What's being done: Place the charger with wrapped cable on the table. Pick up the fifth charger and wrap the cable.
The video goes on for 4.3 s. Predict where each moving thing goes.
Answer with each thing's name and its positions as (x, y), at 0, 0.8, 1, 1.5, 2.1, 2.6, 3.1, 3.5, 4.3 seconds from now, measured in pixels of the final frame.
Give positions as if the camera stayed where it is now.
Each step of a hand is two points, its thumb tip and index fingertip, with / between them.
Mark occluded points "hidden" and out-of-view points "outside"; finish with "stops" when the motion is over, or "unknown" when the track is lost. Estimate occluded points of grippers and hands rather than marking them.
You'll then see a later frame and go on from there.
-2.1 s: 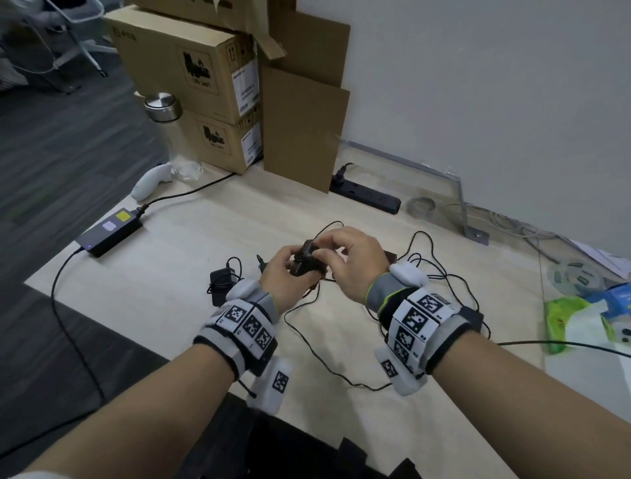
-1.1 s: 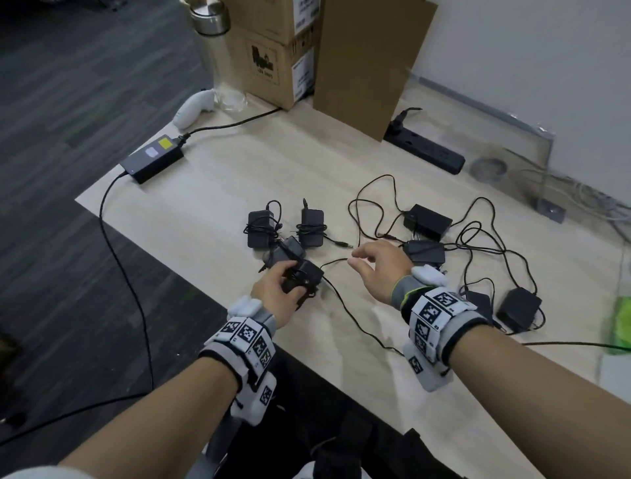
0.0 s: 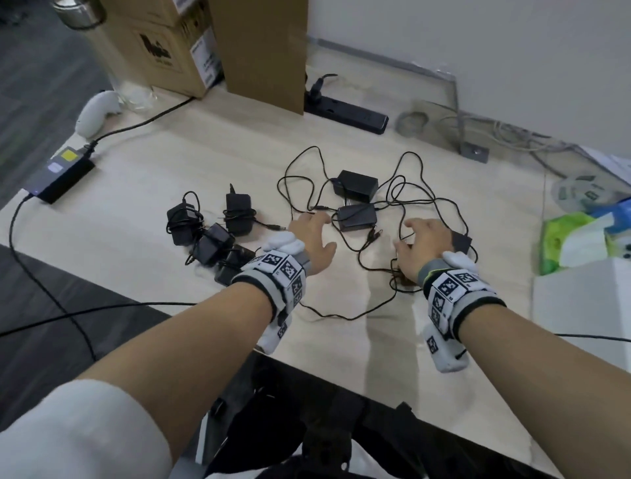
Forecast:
black wall charger with cable: (405, 274) (427, 211) (407, 196) (376, 91) (331, 21) (331, 106) (354, 135) (351, 80) (338, 143)
left hand: (335, 243)/(326, 222) (388, 216)/(377, 216) (406, 163)/(408, 174) (379, 104)/(382, 90) (337, 40)/(336, 30) (340, 146)/(336, 111) (349, 162)/(367, 127) (340, 115)/(353, 94) (333, 167)/(354, 136)
right hand: (397, 239)/(407, 224) (401, 216)/(425, 200) (407, 156)/(409, 163) (405, 68)/(404, 78) (353, 133)/(358, 163) (351, 121)/(371, 134) (365, 95)/(384, 102) (381, 124)/(374, 134) (347, 117)/(375, 121)

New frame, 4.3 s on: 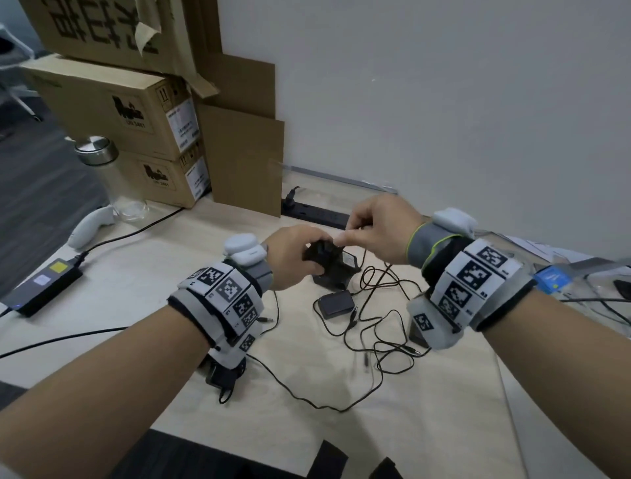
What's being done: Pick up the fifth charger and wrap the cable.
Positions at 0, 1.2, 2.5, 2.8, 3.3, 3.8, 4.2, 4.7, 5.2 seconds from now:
black wall charger with cable: (331, 262) (331, 276) (328, 269) (340, 265) (330, 238) (316, 232) (325, 236) (328, 249) (336, 246)
left hand: (321, 270)/(334, 246) (309, 279)/(330, 264) (309, 275)/(325, 256) (328, 282)/(332, 256) (325, 259)/(315, 229) (317, 245)/(311, 237) (325, 250)/(316, 247) (328, 242)/(328, 249) (340, 245)/(338, 248)
right hand: (332, 237)/(351, 239) (323, 250)/(340, 250) (327, 240)/(338, 252) (343, 242)/(344, 251) (337, 258)/(340, 271) (331, 264)/(327, 255) (345, 240)/(341, 232) (363, 241)/(346, 233) (344, 247)/(343, 233)

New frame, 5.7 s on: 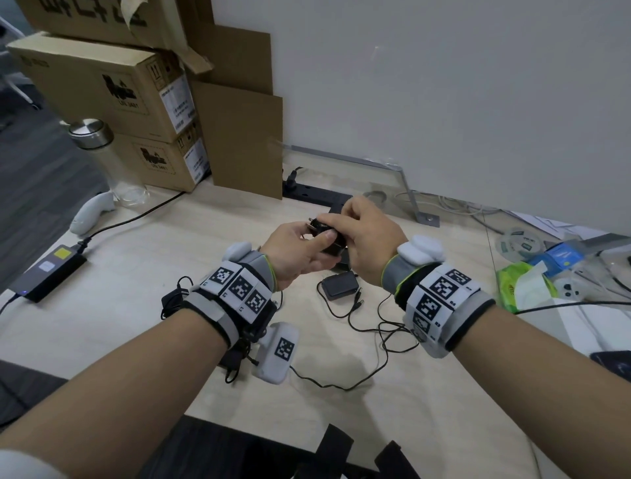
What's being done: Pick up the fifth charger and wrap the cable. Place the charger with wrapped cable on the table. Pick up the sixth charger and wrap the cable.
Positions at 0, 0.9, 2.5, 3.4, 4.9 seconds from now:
black wall charger with cable: (328, 235) (202, 259) (266, 271) stops
black wall charger with cable: (339, 285) (339, 285) (339, 285) (348, 286) (340, 167)
left hand: (331, 233)/(330, 234) (202, 275)/(199, 260) (258, 278)/(266, 248) (346, 300)/(336, 277) (345, 163)/(355, 177)
right hand: (338, 240)/(318, 216) (277, 263)/(273, 262) (337, 293)/(337, 288) (384, 314)/(379, 307) (393, 180)/(382, 178)

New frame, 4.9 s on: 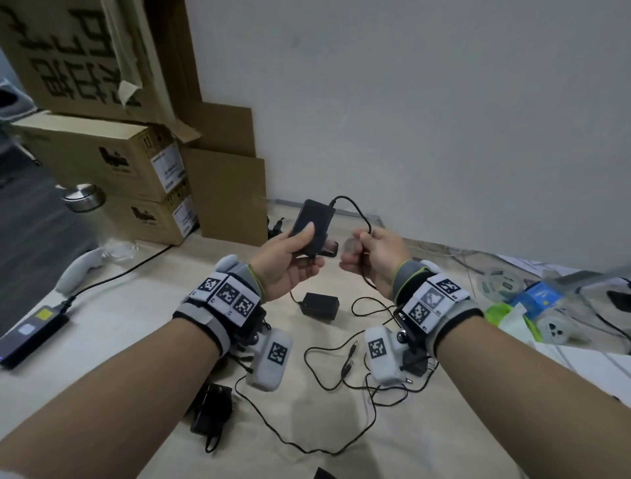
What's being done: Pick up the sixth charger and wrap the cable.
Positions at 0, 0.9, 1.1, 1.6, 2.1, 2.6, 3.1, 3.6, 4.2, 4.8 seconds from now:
black wall charger with cable: (312, 227) (322, 219) (319, 225) (324, 272) (310, 228) (302, 246) (300, 247) (319, 292) (315, 243) (306, 274)
left hand: (315, 225)/(325, 236) (325, 228)/(322, 220) (327, 238)/(326, 229) (320, 284)/(322, 270) (312, 242)/(311, 238) (305, 249)/(296, 258) (303, 255)/(294, 258) (308, 308)/(314, 290) (316, 255)/(311, 250) (309, 291)/(300, 280)
right hand: (362, 236)/(352, 235) (325, 250)/(333, 260) (323, 240)/(336, 247) (316, 268)/(337, 250) (330, 258)/(327, 275) (309, 264)/(321, 283) (310, 266)/(322, 283) (322, 253)/(339, 262) (327, 273)/(320, 286) (318, 281)/(330, 291)

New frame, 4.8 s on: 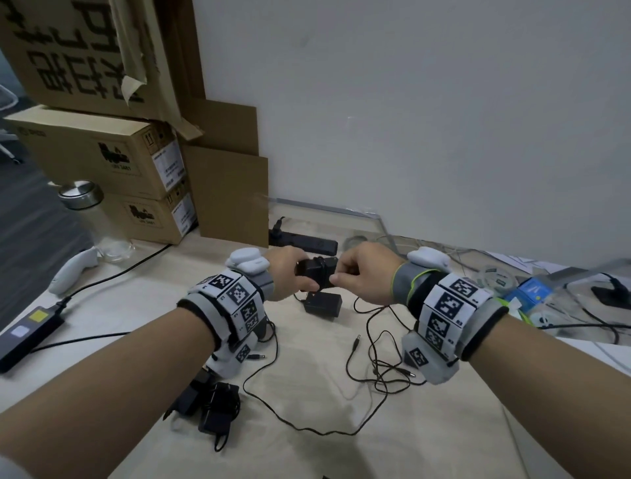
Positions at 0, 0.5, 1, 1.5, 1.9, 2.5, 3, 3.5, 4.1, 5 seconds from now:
black wall charger with cable: (318, 271) (332, 272) (316, 242) (309, 266) (327, 296) (310, 243) (309, 248) (297, 249) (309, 245) (311, 253)
left hand: (320, 287)/(310, 277) (315, 287)/(324, 268) (308, 252)/(311, 249) (306, 278)/(303, 264) (308, 308)/(320, 287) (302, 256)/(301, 249) (307, 265)/(302, 240) (297, 252)/(299, 249) (306, 247)/(315, 248) (311, 252)/(321, 254)
right hand: (331, 277)/(343, 286) (339, 250)/(345, 265) (329, 272)/(324, 286) (322, 270)/(329, 284) (330, 261)/(344, 270) (328, 276)/(315, 283) (332, 278)/(318, 286) (345, 252)/(344, 251) (338, 252)/(336, 246) (321, 245)/(324, 232)

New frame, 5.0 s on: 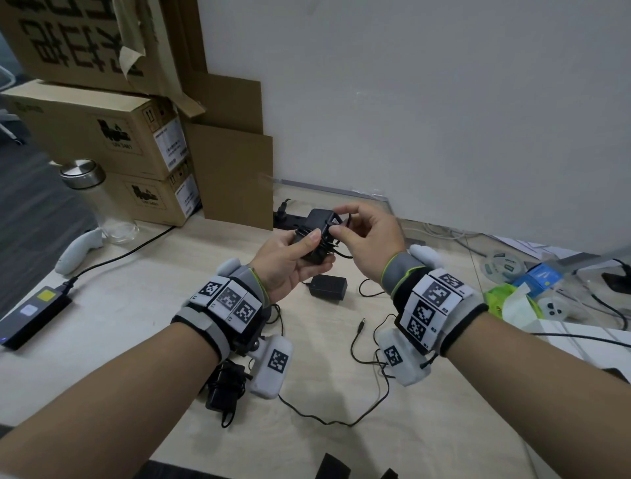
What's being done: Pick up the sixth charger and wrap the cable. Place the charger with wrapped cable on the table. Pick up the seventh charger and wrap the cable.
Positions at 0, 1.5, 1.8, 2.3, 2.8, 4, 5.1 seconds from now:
black wall charger with cable: (317, 234) (265, 297) (260, 311) (295, 321) (304, 337) (311, 339) (311, 339)
black power adapter with cable: (328, 287) (328, 287) (328, 287) (328, 287) (328, 287) (329, 285) (308, 228)
left hand: (318, 232)/(328, 235) (269, 312)/(265, 289) (267, 321)/(264, 301) (257, 309)/(261, 310) (265, 316)/(269, 316) (280, 315)/(283, 315) (314, 229)/(319, 229)
right hand: (328, 226)/(331, 212) (281, 271)/(286, 273) (266, 299)/(272, 296) (299, 312)/(307, 311) (307, 329)/(315, 327) (329, 298)/(343, 290) (323, 250)/(348, 208)

